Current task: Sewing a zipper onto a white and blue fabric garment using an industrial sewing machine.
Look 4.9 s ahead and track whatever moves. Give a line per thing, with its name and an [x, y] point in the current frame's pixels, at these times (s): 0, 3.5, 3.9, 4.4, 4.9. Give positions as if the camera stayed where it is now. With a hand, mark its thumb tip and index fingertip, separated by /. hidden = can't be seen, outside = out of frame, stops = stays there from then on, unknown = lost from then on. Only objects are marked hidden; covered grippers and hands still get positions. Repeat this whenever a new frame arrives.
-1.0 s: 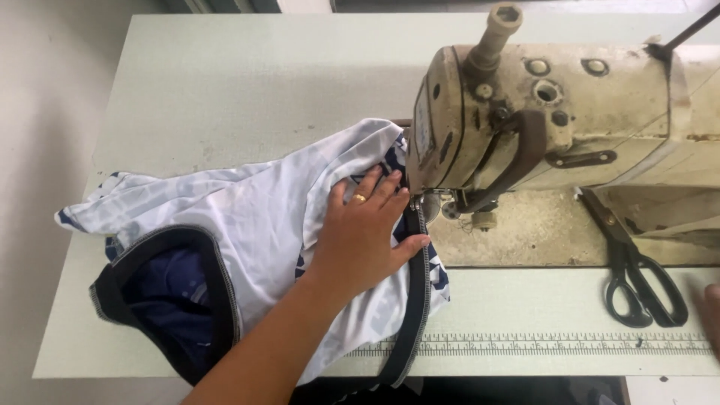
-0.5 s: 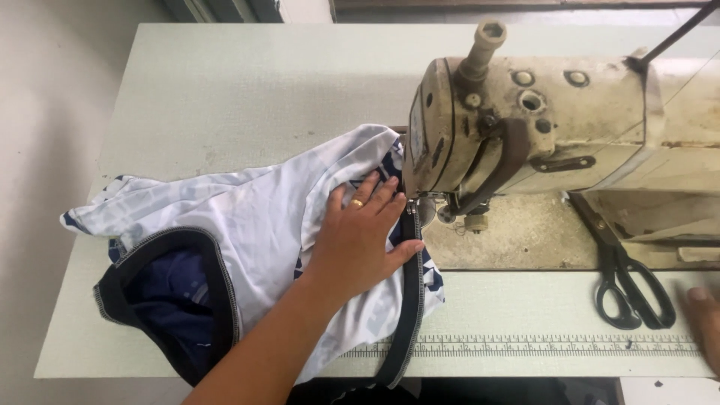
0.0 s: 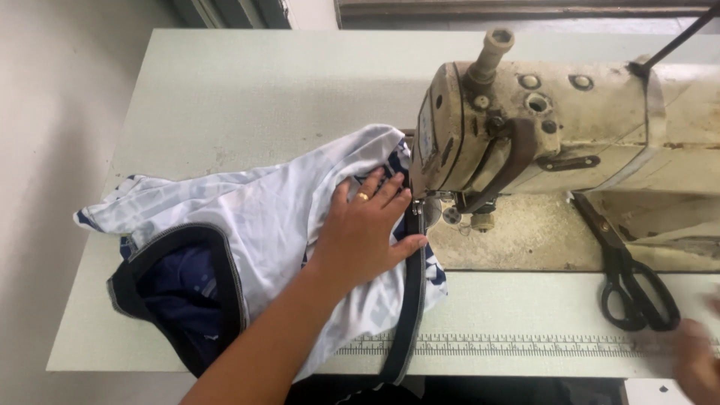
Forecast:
white and blue garment: [270, 239] [277, 277] [273, 276] [273, 274] [278, 272]
black zipper tape: [413, 292] [413, 343] [367, 319] [411, 320] [428, 320]
left hand: [422, 240]/[408, 193] [391, 294]/[419, 270] [383, 279]/[393, 248] [405, 297]/[420, 277] [417, 297]/[426, 292]
right hand: [650, 318]/[663, 291] outside [410, 363]/[426, 303] [415, 354]/[423, 283] [457, 296]/[439, 270]

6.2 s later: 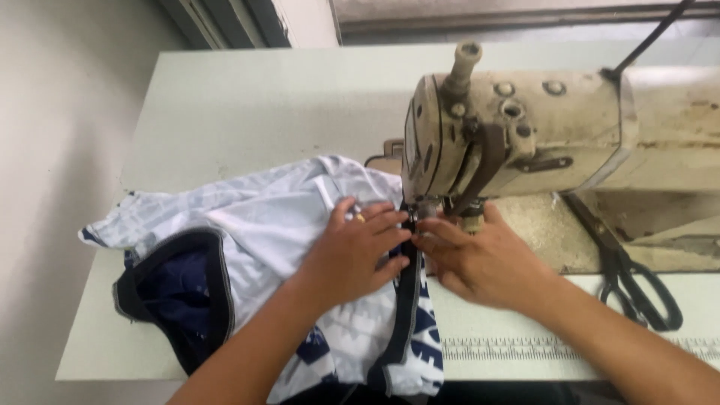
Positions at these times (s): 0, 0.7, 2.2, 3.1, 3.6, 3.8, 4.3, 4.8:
white and blue garment: [276, 253] [275, 267] [285, 272] [285, 266] [284, 263] [282, 263] [278, 258] [276, 248]
black zipper tape: [406, 298] [405, 307] [428, 342] [428, 325] [420, 312] [420, 311] [415, 308] [413, 296]
left hand: [407, 261]/[405, 238] [397, 272]/[399, 254] [414, 307]/[429, 295] [416, 325]/[434, 294] [410, 278]/[414, 261] [409, 278]/[415, 258] [413, 286]/[416, 262] [414, 275]/[411, 240]
right hand: [438, 270]/[421, 249] [497, 360]/[481, 323] outside [443, 307]/[425, 279] [444, 302]/[424, 283] [443, 301]/[424, 281] [433, 307]/[423, 280] [433, 284]/[420, 263]

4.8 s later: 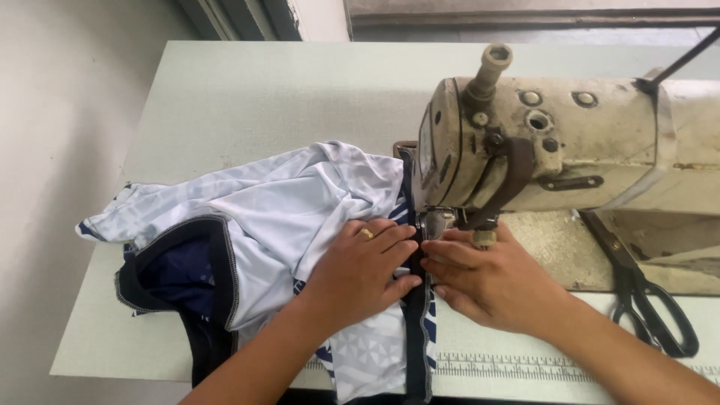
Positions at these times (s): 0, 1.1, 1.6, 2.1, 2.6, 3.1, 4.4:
white and blue garment: [276, 247] [270, 226] [272, 227] [262, 233] [274, 297] [280, 307] [280, 293]
black zipper tape: [415, 304] [410, 298] [411, 302] [438, 344] [476, 404] [411, 385] [421, 351]
left hand: [417, 282]/[415, 245] [411, 244]/[411, 214] [413, 244]/[412, 215] [355, 245]/[356, 233] outside [415, 331]/[427, 302] [408, 342]/[430, 317]

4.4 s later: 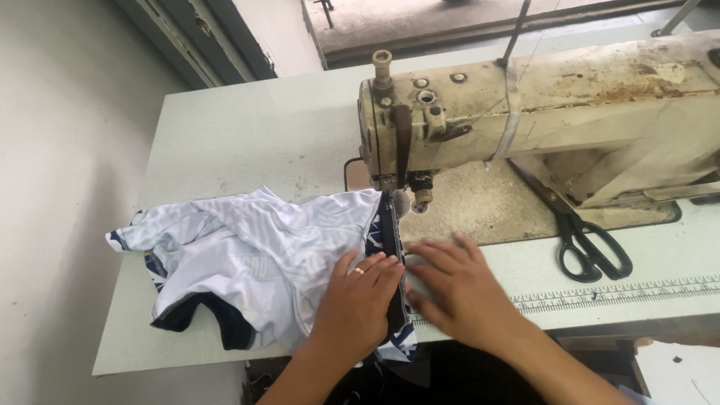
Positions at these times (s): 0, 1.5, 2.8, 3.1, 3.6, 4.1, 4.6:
white and blue garment: [276, 264] [265, 256] [267, 243] [273, 239] [278, 238] [269, 241] [258, 234]
black zipper tape: [397, 298] [393, 277] [390, 283] [397, 287] [399, 283] [395, 281] [390, 265]
left hand: [385, 292]/[400, 269] [388, 258]/[386, 234] [378, 280]/[388, 277] [389, 309]/[394, 298] [394, 311]/[398, 304] [395, 282]/[393, 259] [386, 252]/[383, 222]
right hand: [409, 299]/[403, 267] [408, 262]/[392, 244] [418, 295]/[416, 287] [426, 271]/[422, 263] [411, 276]/[398, 262] [407, 291]/[399, 272] [400, 261]/[393, 238]

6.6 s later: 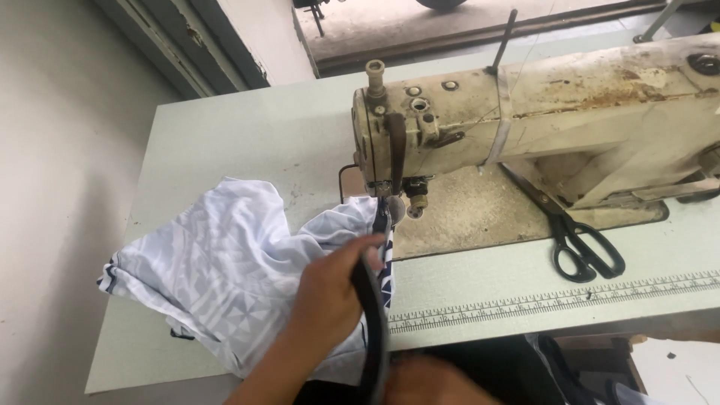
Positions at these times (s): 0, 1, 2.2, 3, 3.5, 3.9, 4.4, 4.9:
black zipper tape: [371, 304] [383, 302] [387, 280] [386, 277] [388, 293] [391, 293] [394, 288] [392, 281]
left hand: [377, 266]/[387, 243] [375, 304]/[386, 289] [376, 260]/[379, 234] [362, 283]/[380, 258] [376, 290]/[393, 272] [375, 304]/[394, 275] [382, 306]/[400, 281] [384, 309]/[400, 287]

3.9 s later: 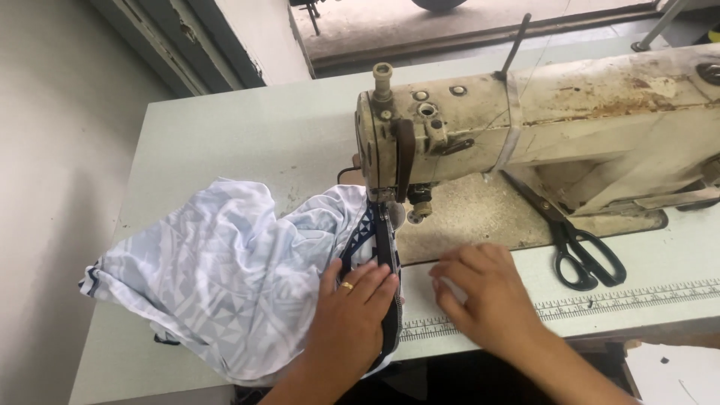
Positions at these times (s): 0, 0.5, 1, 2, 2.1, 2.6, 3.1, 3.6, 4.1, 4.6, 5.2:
white and blue garment: [253, 281] [250, 280] [248, 278] [240, 257] [237, 255] [245, 255] [237, 263] [245, 265] [248, 271] [261, 284] [259, 277]
black zipper tape: [393, 298] [395, 293] [394, 286] [371, 271] [368, 271] [366, 278] [365, 293] [364, 299] [467, 301] [399, 302] [397, 299]
left hand: [376, 310]/[396, 280] [383, 311]/[401, 286] [385, 315]/[401, 292] [375, 240]/[377, 214] [374, 239]/[375, 214] [341, 284]/[358, 255] [337, 319]/[327, 309] [335, 315]/[331, 305] [390, 361]/[404, 344] [426, 364]/[414, 359] [373, 293]/[371, 285]
right hand: [435, 287]/[431, 277] [416, 272]/[397, 262] [413, 277]/[394, 265] [405, 241]/[386, 221] [403, 247]/[387, 228] [370, 361]/[370, 334] [360, 363]/[363, 355] [335, 372]/[321, 359] [499, 335]/[470, 308] [446, 339]/[414, 325] [428, 364]/[401, 349]

